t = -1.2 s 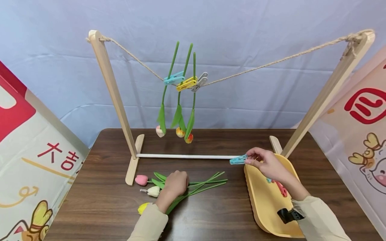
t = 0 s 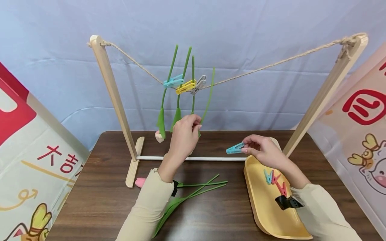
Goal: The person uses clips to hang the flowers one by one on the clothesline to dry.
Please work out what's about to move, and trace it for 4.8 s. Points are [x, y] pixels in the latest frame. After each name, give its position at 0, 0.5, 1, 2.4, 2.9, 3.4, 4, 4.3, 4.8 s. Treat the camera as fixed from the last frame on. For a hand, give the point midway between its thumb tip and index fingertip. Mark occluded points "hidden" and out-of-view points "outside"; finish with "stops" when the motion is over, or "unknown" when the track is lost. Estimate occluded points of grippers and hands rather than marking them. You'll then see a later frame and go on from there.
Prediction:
white tulip: [203, 116] [204, 110] [203, 108] [202, 110] [203, 109] [204, 106] stops
light blue clothespin: [236, 149] [230, 116] [220, 78] [213, 86] [213, 81] stops
light blue clothespin: [268, 177] [268, 177] [268, 177] [268, 177] [268, 177] [268, 177] [267, 178] [267, 179] [258, 161]
left hand: [205, 125] [206, 117] [205, 116] [206, 117] [206, 118] [204, 121] [200, 125] [199, 130] [208, 141]
right hand: [246, 147] [242, 114] [233, 76] [229, 89] [244, 119] [265, 155] [272, 170] [271, 172] [264, 158]

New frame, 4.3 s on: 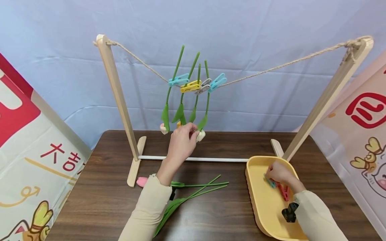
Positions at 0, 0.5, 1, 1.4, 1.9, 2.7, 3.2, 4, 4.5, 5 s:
pink tulip: [183, 185] [183, 185] [183, 185] [183, 185] [183, 185] [183, 184] [183, 182] [200, 155] [215, 128] [218, 116]
light blue clothespin: [271, 181] [262, 162] [234, 158] [224, 157] [223, 160] [244, 168] [252, 167] [253, 166] [251, 154] [246, 122]
left hand: [202, 131] [211, 143] [227, 163] [224, 165] [219, 166] [189, 182] [187, 178] [201, 155] [215, 132] [216, 126]
right hand: [274, 175] [267, 161] [243, 160] [234, 157] [233, 158] [255, 167] [262, 166] [263, 165] [260, 153] [256, 122]

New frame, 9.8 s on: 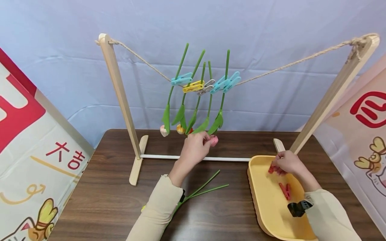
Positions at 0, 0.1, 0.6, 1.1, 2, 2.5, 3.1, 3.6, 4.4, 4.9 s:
pale blue tulip: [189, 197] [189, 197] [189, 197] [189, 197] [189, 197] [188, 198] [190, 193] [203, 173] [230, 125] [235, 107]
red clothespin: [272, 169] [266, 162] [234, 158] [224, 160] [238, 166] [250, 167] [255, 167] [256, 166] [259, 149] [256, 110]
left hand: [216, 142] [219, 147] [229, 163] [224, 165] [198, 186] [188, 200] [187, 195] [203, 176] [228, 133] [233, 118]
right hand: [277, 164] [271, 160] [244, 159] [235, 156] [247, 164] [259, 166] [264, 166] [266, 165] [268, 148] [265, 111]

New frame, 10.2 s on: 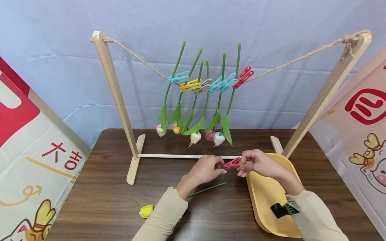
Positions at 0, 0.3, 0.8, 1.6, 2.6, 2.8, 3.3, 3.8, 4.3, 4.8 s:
yellow tulip: [189, 195] [189, 195] [189, 195] [185, 197] [198, 180] [206, 172] [226, 142] [235, 121] [237, 112] hidden
red clothespin: [233, 163] [231, 164] [229, 163] [244, 168] [253, 165] [255, 163] [258, 145] [262, 112] [266, 74] hidden
left hand: [229, 168] [228, 169] [227, 169] [194, 192] [201, 180] [209, 170] [226, 144] [236, 123] [240, 115] unknown
right hand: [246, 167] [242, 166] [239, 162] [253, 166] [263, 163] [265, 162] [268, 145] [273, 111] [278, 74] unknown

